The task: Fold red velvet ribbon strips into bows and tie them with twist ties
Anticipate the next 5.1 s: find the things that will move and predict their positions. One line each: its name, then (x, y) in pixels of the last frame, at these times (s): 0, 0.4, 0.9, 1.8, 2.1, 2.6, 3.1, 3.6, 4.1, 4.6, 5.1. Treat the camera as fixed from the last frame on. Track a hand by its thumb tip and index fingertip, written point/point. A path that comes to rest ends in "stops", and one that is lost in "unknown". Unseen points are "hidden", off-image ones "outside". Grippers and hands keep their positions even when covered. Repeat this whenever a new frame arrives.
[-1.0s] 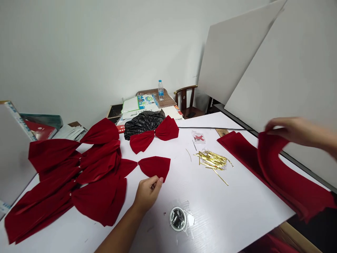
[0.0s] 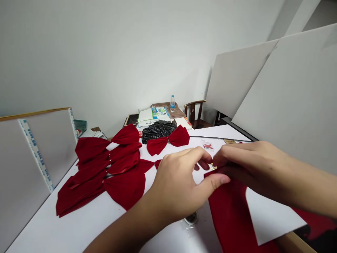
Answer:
red velvet ribbon strip with notched ends: (230, 214) (196, 201) (168, 188) (173, 188) (180, 196) (189, 198) (185, 168) (178, 170) (166, 153) (162, 153) (162, 150)
left hand: (229, 181)/(215, 171) (185, 160)/(183, 165) (158, 144)/(158, 146) (159, 169)/(160, 166) (170, 171)/(178, 171) (170, 163)/(171, 165) (156, 146)/(155, 147) (146, 141)/(143, 143) (135, 138)/(129, 132) (134, 135)/(128, 135) (131, 136)/(126, 135)

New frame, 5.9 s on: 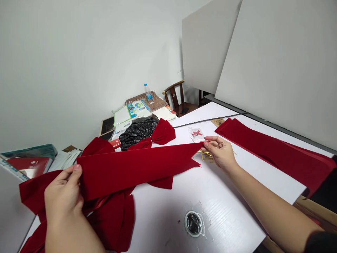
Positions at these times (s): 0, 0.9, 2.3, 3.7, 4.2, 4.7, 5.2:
red velvet ribbon strip with notched ends: (138, 167) (138, 173) outside hidden hidden (173, 234) (179, 225)
left hand: (91, 164)/(80, 165) (76, 166)/(68, 166) unknown
right hand: (204, 143)/(205, 139) (199, 145)/(202, 140) (153, 183)/(134, 215) unknown

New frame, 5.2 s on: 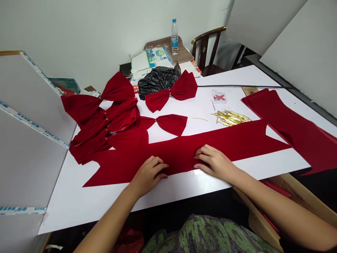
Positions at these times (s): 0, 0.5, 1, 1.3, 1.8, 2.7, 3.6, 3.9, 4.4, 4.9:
red velvet ribbon strip with notched ends: (182, 155) (183, 151) (183, 148) (183, 148) (183, 148) (183, 149) (183, 150) (183, 150) (184, 152) (185, 152)
left hand: (165, 172)/(167, 166) (165, 168)/(165, 165) (163, 163)/(163, 163) (163, 161)/(163, 163) (164, 161)/(165, 164) (162, 160)/(163, 159) (165, 160)/(166, 160) stops
right hand: (196, 164)/(196, 158) (201, 162)/(203, 160) (204, 155)/(203, 154) (204, 154)/(203, 156) (202, 155)/(203, 157) (203, 153)/(208, 158) (205, 152)/(203, 156) (205, 152)/(202, 156) (205, 152)/(208, 157) (206, 150)/(209, 155)

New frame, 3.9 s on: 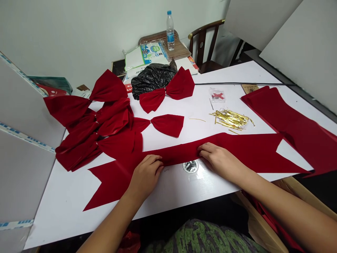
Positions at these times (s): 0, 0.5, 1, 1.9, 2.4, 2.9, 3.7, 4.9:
red velvet ribbon strip with notched ends: (180, 153) (181, 155) (182, 156) (181, 156) (181, 156) (182, 158) (191, 156) (186, 157)
left hand: (161, 165)/(163, 166) (162, 166)/(162, 167) (161, 165)/(160, 167) (161, 164)/(164, 167) (160, 165)/(162, 165) (161, 166)/(160, 169) (184, 165)/(183, 154) (183, 158)/(182, 161)
right hand: (203, 156)/(200, 160) (204, 156)/(206, 161) (204, 153)/(208, 160) (203, 154)/(200, 156) (203, 154)/(202, 156) (204, 155)/(206, 158) (200, 154)/(198, 153) (187, 157)/(187, 160)

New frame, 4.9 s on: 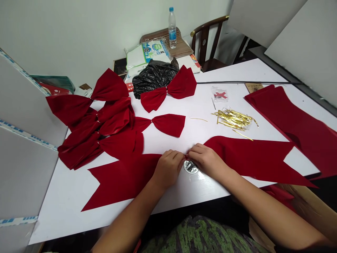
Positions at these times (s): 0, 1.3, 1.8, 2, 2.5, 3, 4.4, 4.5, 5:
red velvet ribbon strip with notched ends: (187, 157) (188, 156) (196, 162) (208, 177) (221, 174) (177, 154) (181, 132) stops
red velvet bow: (153, 120) (153, 120) (153, 120) (152, 121) (151, 102) (179, 123) (182, 127) (182, 127) (182, 129)
left hand: (184, 158)/(184, 161) (182, 160)/(186, 163) (178, 157)/(180, 152) (147, 125)/(154, 124) (150, 103)/(150, 102) (177, 126)/(177, 120) (179, 131)/(181, 128) (178, 131)/(181, 129) (178, 133)/(181, 131)
right hand: (189, 157)/(189, 160) (193, 155)/(190, 156) (208, 162)/(198, 161) (229, 175)/(209, 171) (237, 174)/(220, 171) (189, 150)/(180, 152) (187, 129)/(184, 130) stops

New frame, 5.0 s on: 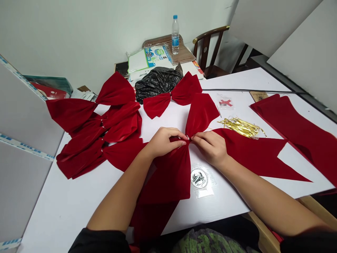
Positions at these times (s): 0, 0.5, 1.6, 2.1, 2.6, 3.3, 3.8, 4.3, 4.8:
right hand: (195, 140)/(191, 139) (194, 140)/(185, 135) unknown

